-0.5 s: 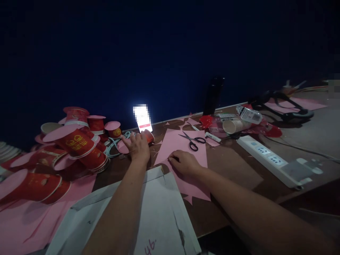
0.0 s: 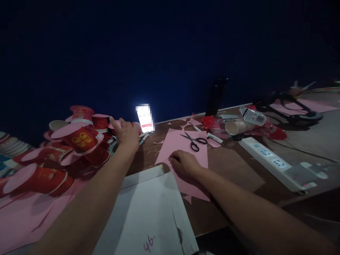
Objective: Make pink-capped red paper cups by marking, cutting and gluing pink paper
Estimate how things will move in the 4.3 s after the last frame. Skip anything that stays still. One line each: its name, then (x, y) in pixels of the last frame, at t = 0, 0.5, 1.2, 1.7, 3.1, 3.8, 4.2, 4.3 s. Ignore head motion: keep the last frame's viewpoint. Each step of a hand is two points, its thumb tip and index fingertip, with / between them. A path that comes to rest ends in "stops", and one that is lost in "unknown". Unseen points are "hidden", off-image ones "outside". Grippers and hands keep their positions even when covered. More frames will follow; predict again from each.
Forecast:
red paper cup with pink cap: (133, 129) (116, 130) (111, 140) stops
stack of paper cups in red plastic sleeve: (239, 127) (239, 127) (239, 127) (239, 127) (236, 125) (236, 127) (232, 122) hidden
left hand: (133, 133)/(135, 130) (123, 132)/(125, 134) (170, 141)/(162, 132) (171, 146)/(172, 141) (173, 147)/(176, 144) stops
right hand: (170, 158)/(170, 159) (171, 158)/(170, 159) (175, 156)/(172, 158) (190, 136)/(187, 136) (235, 127)/(240, 123) (232, 125)/(242, 122) (231, 122)/(233, 122) unknown

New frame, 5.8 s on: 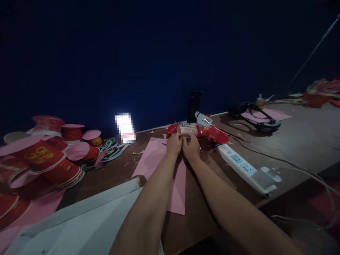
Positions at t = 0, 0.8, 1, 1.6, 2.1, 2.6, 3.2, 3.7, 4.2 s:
red paper cup with gold print: hidden (176, 134) (142, 140) (136, 139) (139, 140) (141, 141) (145, 143) (138, 142) (137, 144)
white marker pen: hidden hidden hidden hidden hidden hidden (182, 141) (169, 139) (155, 155)
left hand: (181, 137)/(182, 137) (168, 142)/(169, 143) (140, 149)/(140, 149) (133, 152)/(131, 151) (135, 152)/(133, 150) (137, 151)/(135, 150) (139, 152)/(136, 151) (139, 154)/(136, 151) (136, 153)/(134, 151)
right hand: (184, 137)/(185, 134) (187, 137)/(189, 136) (185, 138)/(186, 135) (177, 144)/(175, 141) (188, 143)/(184, 136) (189, 144)/(188, 141) (185, 142)/(187, 142) (172, 143)/(172, 144) (159, 149)/(162, 151)

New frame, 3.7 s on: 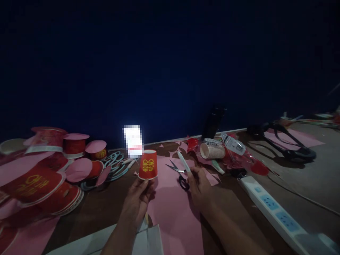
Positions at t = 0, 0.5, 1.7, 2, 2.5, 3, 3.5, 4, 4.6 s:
red paper cup with gold print: (148, 164) (146, 167) (142, 164) (145, 161) (146, 167) (149, 166) (143, 172) (142, 169) (143, 168)
white marker pen: (185, 164) (167, 185) (163, 184) (165, 189) (162, 195) (163, 194) (159, 197) (157, 195) (149, 193)
left hand: (149, 181)/(145, 175) (145, 180)/(143, 175) (145, 179)/(143, 175) (147, 175)/(146, 171) (146, 185)/(143, 183) (148, 184)/(146, 181) (135, 181)/(133, 184) (136, 179)/(135, 178) (138, 178)/(143, 181)
right hand: (190, 173)/(188, 171) (177, 184)/(178, 183) (168, 177)/(168, 174) (170, 176)/(166, 181) (158, 180)/(158, 184) (158, 178)/(163, 190) (155, 181)/(155, 187) (156, 181)/(153, 188) (148, 195)/(145, 188)

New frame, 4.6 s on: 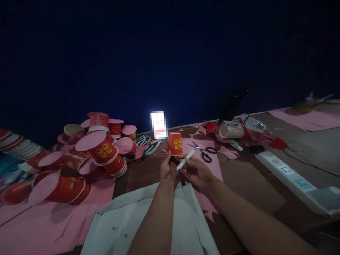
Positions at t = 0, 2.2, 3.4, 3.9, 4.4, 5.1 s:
white marker pen: (185, 159) (189, 165) stops
right hand: (185, 160)/(181, 156) (184, 167)/(180, 157) stops

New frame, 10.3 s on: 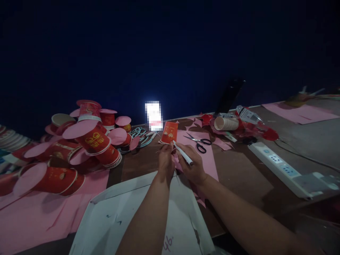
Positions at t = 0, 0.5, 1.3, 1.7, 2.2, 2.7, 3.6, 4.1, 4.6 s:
white marker pen: (183, 153) (182, 154) (184, 152) (185, 152) (184, 152) (185, 151) (186, 152) (190, 149) (189, 149)
right hand: (179, 154)/(176, 143) (179, 155)/(175, 143) (181, 153)/(177, 142) (181, 152)/(178, 142) (181, 153)/(178, 142) (181, 152)/(178, 143) (180, 153)/(177, 146) (185, 149)/(182, 142) (184, 149)/(181, 142)

